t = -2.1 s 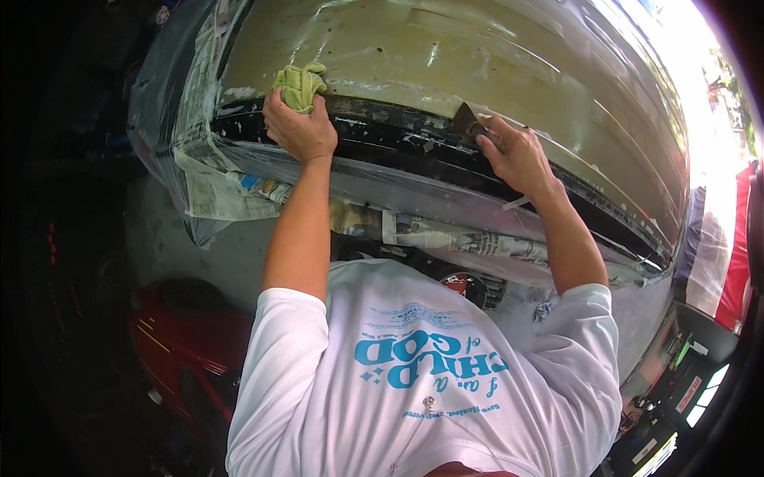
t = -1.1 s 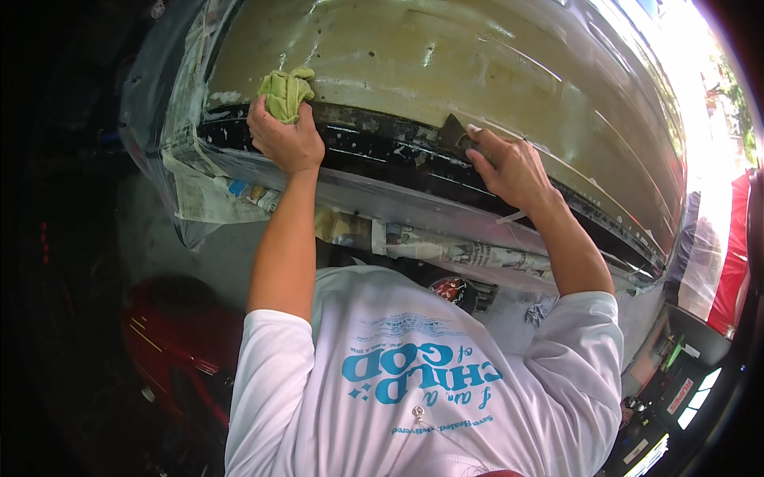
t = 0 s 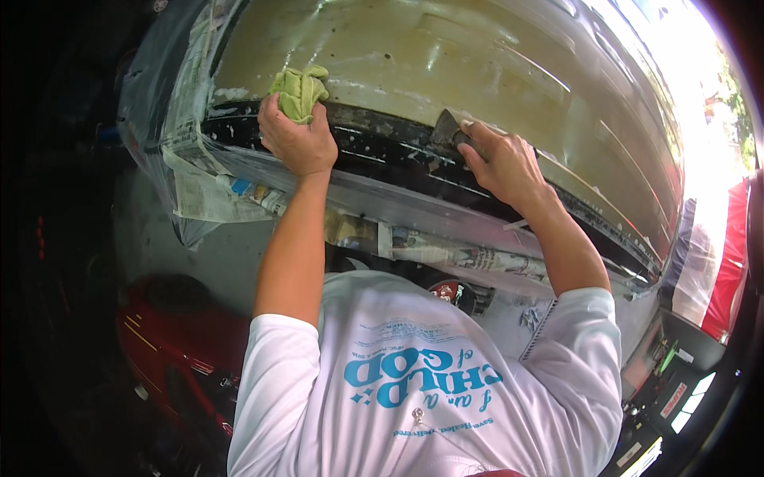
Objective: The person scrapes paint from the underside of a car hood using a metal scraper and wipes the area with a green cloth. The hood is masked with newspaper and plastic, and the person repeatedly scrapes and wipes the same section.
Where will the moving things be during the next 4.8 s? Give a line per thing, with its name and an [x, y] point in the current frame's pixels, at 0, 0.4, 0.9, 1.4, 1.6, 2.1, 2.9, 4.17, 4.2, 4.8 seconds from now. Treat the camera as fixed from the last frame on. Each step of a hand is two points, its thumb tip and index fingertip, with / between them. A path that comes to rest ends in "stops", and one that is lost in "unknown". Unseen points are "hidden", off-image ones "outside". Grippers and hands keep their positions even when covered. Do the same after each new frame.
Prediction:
metal scraper: [454, 134] [449, 139] [451, 134] [463, 139] [440, 128] [447, 130] [425, 123] [432, 125] [439, 133] [426, 127]
right hand: [470, 155]/[469, 131] [463, 156]/[463, 133] [461, 152]/[464, 128] [461, 150]/[465, 126] [453, 147]/[457, 124] [451, 147]/[454, 124] [435, 141]/[441, 124] [440, 142]/[442, 117] [440, 143]/[442, 118] [433, 143]/[438, 120]

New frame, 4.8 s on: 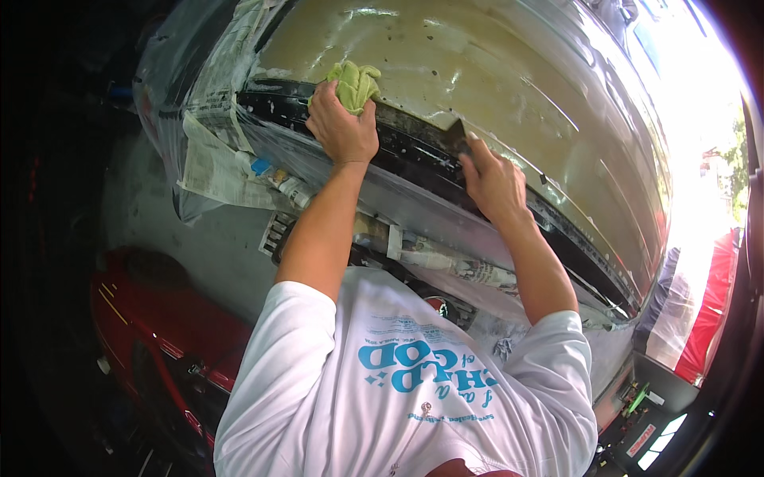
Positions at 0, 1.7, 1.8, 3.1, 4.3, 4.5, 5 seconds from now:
green cloth: [353, 86] [357, 88] [358, 88] [356, 91] [352, 88] [366, 85] [319, 77]
metal scraper: [460, 142] [450, 140] [438, 134] [444, 132] [472, 156] [523, 149] [561, 192]
left hand: [371, 100]/[337, 79] [372, 102]/[338, 82] [374, 102]/[341, 81] [373, 106]/[338, 82] [368, 104]/[334, 83] [379, 99]/[348, 78] [341, 90]/[314, 72]
right hand: [463, 157]/[470, 138] [456, 157]/[458, 140] [444, 150]/[447, 133] [451, 152]/[455, 132] [482, 170]/[480, 153] [519, 168]/[516, 149] [556, 193]/[570, 185]

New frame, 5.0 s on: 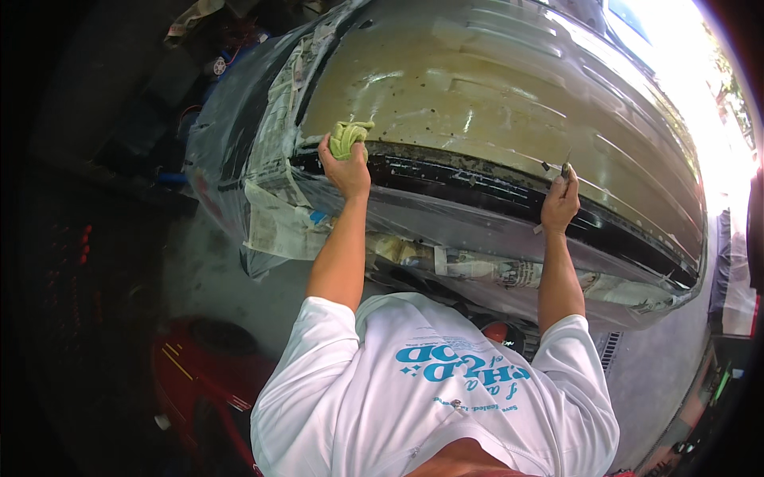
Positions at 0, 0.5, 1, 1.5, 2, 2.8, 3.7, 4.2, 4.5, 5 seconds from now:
green cloth: [347, 137] [519, 191] [277, 178] [300, 180] [394, 282] [408, 315] hidden hidden hidden hidden
left hand: [365, 142]/[342, 133] [503, 197]/[500, 174] [263, 175]/[263, 172] [281, 170]/[292, 158] [389, 272]/[402, 262] [377, 315]/[376, 313] [392, 198]/[392, 179] [567, 289]/[583, 268] [574, 269]/[596, 239] [393, 65]/[379, 54]

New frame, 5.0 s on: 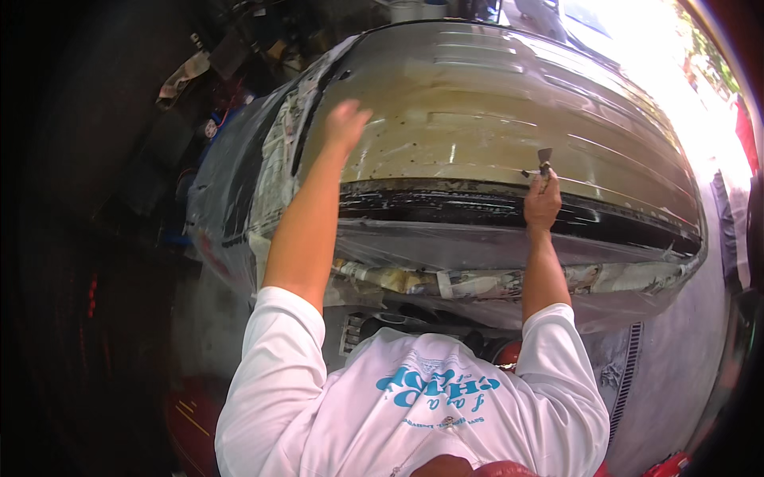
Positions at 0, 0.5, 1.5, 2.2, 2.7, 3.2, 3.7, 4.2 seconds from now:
metal scraper: [544, 165] [544, 171] [493, 189] [498, 188] [494, 187] [529, 188] [503, 197] [510, 207]
left hand: [371, 112]/[357, 104] [350, 188]/[340, 188] [349, 190]/[343, 190] [345, 190]/[338, 189] [343, 189]/[334, 189] [341, 187]/[332, 188] [344, 188]/[336, 190] [374, 179]/[367, 174]
right hand: [539, 176]/[551, 169] [537, 181]/[550, 173] [499, 203]/[501, 187] [506, 204]/[503, 183] [505, 200]/[502, 181] [529, 202]/[533, 196] [502, 206]/[499, 185] [510, 219]/[516, 204]

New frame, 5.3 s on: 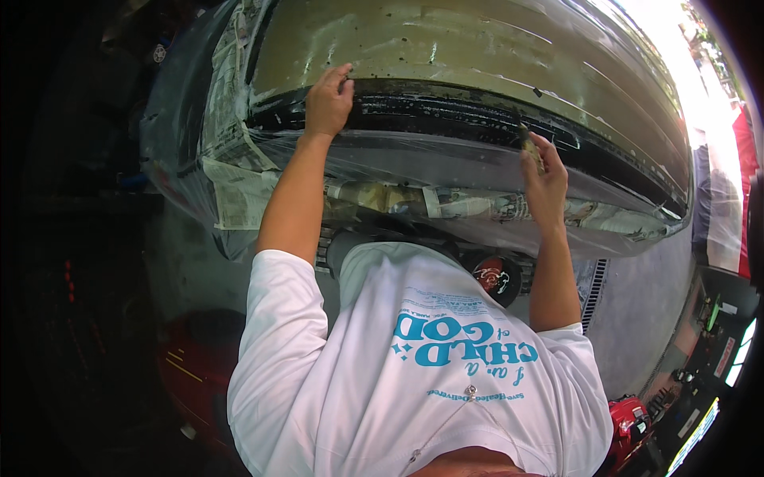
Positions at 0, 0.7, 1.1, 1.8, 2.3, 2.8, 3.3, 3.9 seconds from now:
metal scraper: [528, 141] [464, 92] [452, 87] [474, 95] [443, 95] [450, 70] [455, 91] [441, 98]
left hand: [352, 79]/[349, 67] [343, 87]/[342, 75] [342, 90]/[340, 75] [341, 89]/[338, 71] [343, 90]/[338, 72] [345, 93]/[338, 71] stops
right hand: [525, 153]/[530, 135] [478, 100]/[471, 86] [461, 92]/[453, 77] [474, 101]/[466, 86] [453, 100]/[447, 92] [461, 68]/[457, 74] [471, 90]/[468, 92] [451, 99]/[451, 93]

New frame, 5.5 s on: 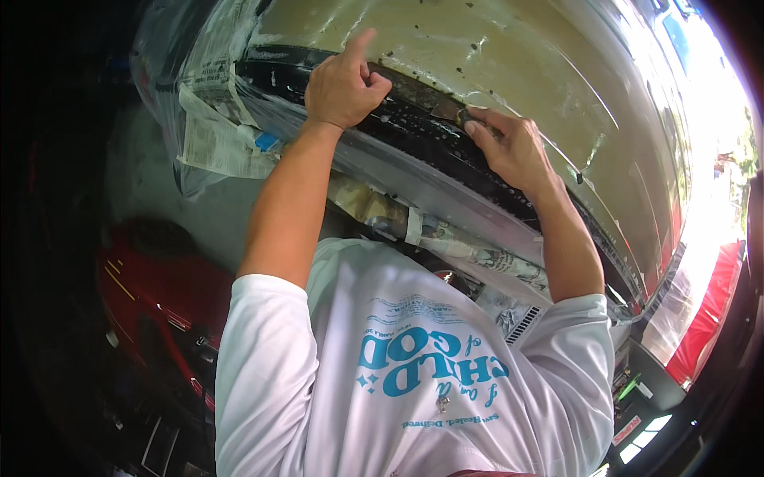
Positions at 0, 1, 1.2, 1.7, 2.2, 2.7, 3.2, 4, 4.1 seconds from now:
metal scraper: [458, 114] [491, 125] [503, 112] [481, 115] [493, 118] [485, 109] [487, 118] [462, 131] [463, 129]
left hand: [378, 78]/[377, 34] [376, 76]/[376, 31] [375, 75]/[376, 30] [378, 77]/[379, 32] [376, 74]/[378, 31] [377, 75]/[379, 31] [374, 75]/[377, 30] [388, 79]/[390, 35] [393, 84]/[396, 40]
right hand: [474, 131]/[476, 114] [496, 130]/[495, 127] [511, 134]/[507, 125] [493, 130]/[491, 101] [501, 134]/[498, 107] [497, 127]/[495, 101] [496, 131]/[492, 99] [465, 146]/[471, 129] [462, 145]/[470, 134]

